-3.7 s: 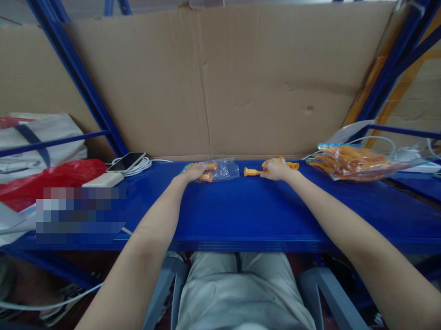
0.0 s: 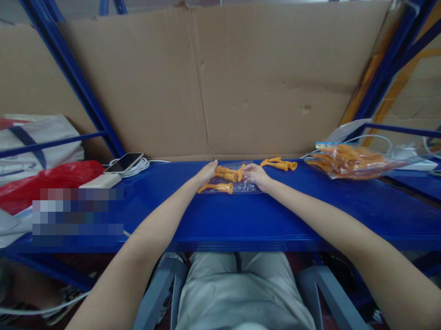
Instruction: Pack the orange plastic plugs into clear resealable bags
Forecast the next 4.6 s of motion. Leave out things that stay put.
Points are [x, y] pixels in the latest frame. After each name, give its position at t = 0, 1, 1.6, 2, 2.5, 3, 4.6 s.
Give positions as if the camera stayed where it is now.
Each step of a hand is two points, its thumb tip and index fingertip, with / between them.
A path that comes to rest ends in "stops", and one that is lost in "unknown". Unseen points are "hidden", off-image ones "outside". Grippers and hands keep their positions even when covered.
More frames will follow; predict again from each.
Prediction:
clear resealable bag of orange plugs: [226, 182] [227, 180] [228, 178] [229, 178] [229, 178] [229, 177] [214, 171]
orange plastic plug: [276, 165] [276, 165] [276, 165] [276, 165] [276, 165] [276, 165] [256, 172]
left hand: [217, 159]/[224, 166] [221, 170]/[221, 171] [223, 171]/[224, 172] [225, 170]/[226, 173] [225, 171]/[226, 175] [225, 171]/[225, 175] [206, 168]/[207, 170]
right hand: [242, 173]/[245, 170] [237, 179]/[235, 179] [235, 182]/[241, 179] [238, 178]/[242, 181] [237, 182]/[232, 182] [240, 180]/[234, 181] [261, 172]/[257, 172]

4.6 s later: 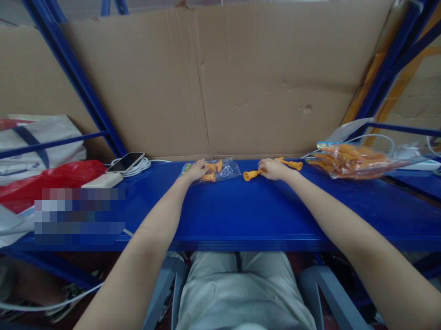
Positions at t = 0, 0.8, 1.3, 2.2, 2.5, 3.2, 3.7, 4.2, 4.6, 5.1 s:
clear resealable bag of orange plugs: [214, 171] [222, 173] [224, 173] [230, 175] [230, 175] [231, 176] [232, 174] [232, 173] [233, 172] [232, 169]
orange plastic plug: [257, 172] [246, 171] [242, 171] [234, 170] [233, 170] [235, 171] [234, 169] [233, 169] hidden hidden
left hand: [207, 168]/[208, 170] [217, 170]/[218, 172] [214, 166]/[212, 165] [222, 166]/[223, 165] [221, 167]/[223, 165] [222, 168]/[225, 166] [221, 167]/[223, 169] [215, 168]/[221, 169] [213, 170]/[220, 172] [212, 171]/[217, 168]
right hand: [262, 172]/[258, 172] [251, 170]/[249, 171] [248, 172]/[246, 171] [245, 176]/[240, 171] [245, 175]/[243, 169] [247, 173]/[246, 168] [250, 172]/[248, 168] [248, 172]/[245, 170] [269, 163]/[264, 164] [285, 163]/[293, 162]

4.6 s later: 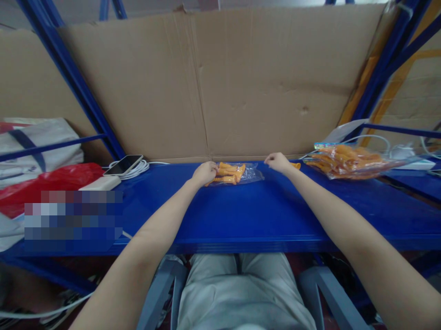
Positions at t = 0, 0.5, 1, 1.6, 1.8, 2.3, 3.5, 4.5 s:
orange plastic plug: [295, 166] [284, 164] [281, 170] [273, 171] [273, 169] [257, 167] [253, 169] [251, 169]
left hand: [212, 172]/[219, 173] [211, 173]/[216, 170] [209, 172]/[212, 168] [207, 171]/[211, 169] [210, 169]/[213, 165] [212, 171]/[217, 167] [219, 174]/[224, 170] [221, 174]/[227, 170]
right hand: [268, 164]/[262, 165] [284, 164]/[291, 163] [281, 168]/[277, 161] [278, 172]/[275, 171] [274, 171]/[277, 172] [261, 168]/[262, 168] [257, 170]/[259, 172] [256, 170]/[253, 166]

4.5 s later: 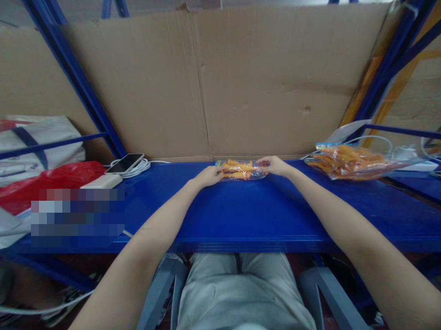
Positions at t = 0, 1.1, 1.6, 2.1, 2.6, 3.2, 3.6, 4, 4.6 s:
left hand: [222, 174]/[227, 169] [235, 174]/[239, 165] [235, 171]/[239, 166] [235, 172]/[239, 168] [236, 172]/[240, 169] [234, 172]/[239, 169] [231, 170]/[234, 161] [215, 162]/[214, 163] [217, 165]/[219, 166]

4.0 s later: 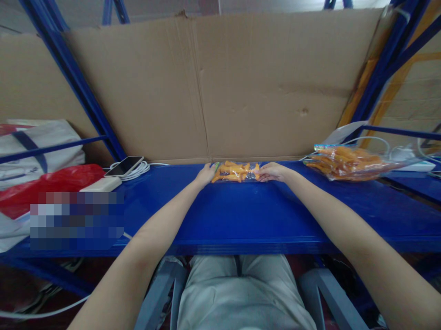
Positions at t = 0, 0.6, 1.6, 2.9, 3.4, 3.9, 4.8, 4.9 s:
left hand: [215, 164]/[213, 165] [216, 167]/[218, 168] [220, 168]/[221, 170] [227, 171]/[228, 173] [231, 173]/[232, 174] [229, 169]/[231, 172] [230, 173]/[229, 175] [229, 173]/[228, 175]
right hand: [253, 174]/[256, 173] [257, 175]/[256, 172] [253, 174]/[256, 173] [251, 177]/[254, 177] [251, 177]/[254, 177] [250, 176]/[253, 177] [251, 180]/[255, 182] [255, 178]/[257, 180]

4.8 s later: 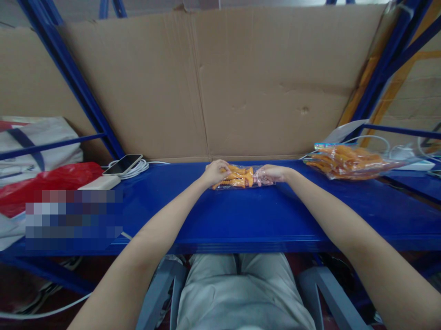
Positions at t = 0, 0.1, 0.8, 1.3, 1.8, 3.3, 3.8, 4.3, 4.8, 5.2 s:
clear resealable bag of orange plugs: [240, 177] [240, 177] [239, 176] [235, 182] [234, 185] [238, 191] [238, 193] [238, 193] [238, 191] [239, 186]
left hand: [230, 172]/[229, 173] [229, 171]/[228, 173] [225, 169]/[223, 175] [230, 165]/[229, 169] [220, 169]/[219, 167] [220, 173]/[217, 171] [223, 173]/[222, 172] [222, 175]/[222, 171] [215, 176]/[220, 176] [215, 173]/[220, 177]
right hand: [251, 178]/[255, 181] [255, 176]/[257, 178] [258, 172]/[259, 171] [258, 161]/[259, 162] [254, 166]/[265, 178] [253, 171]/[256, 170] [249, 172]/[248, 172] [252, 174]/[248, 170] [256, 176]/[255, 173] [259, 171]/[256, 175]

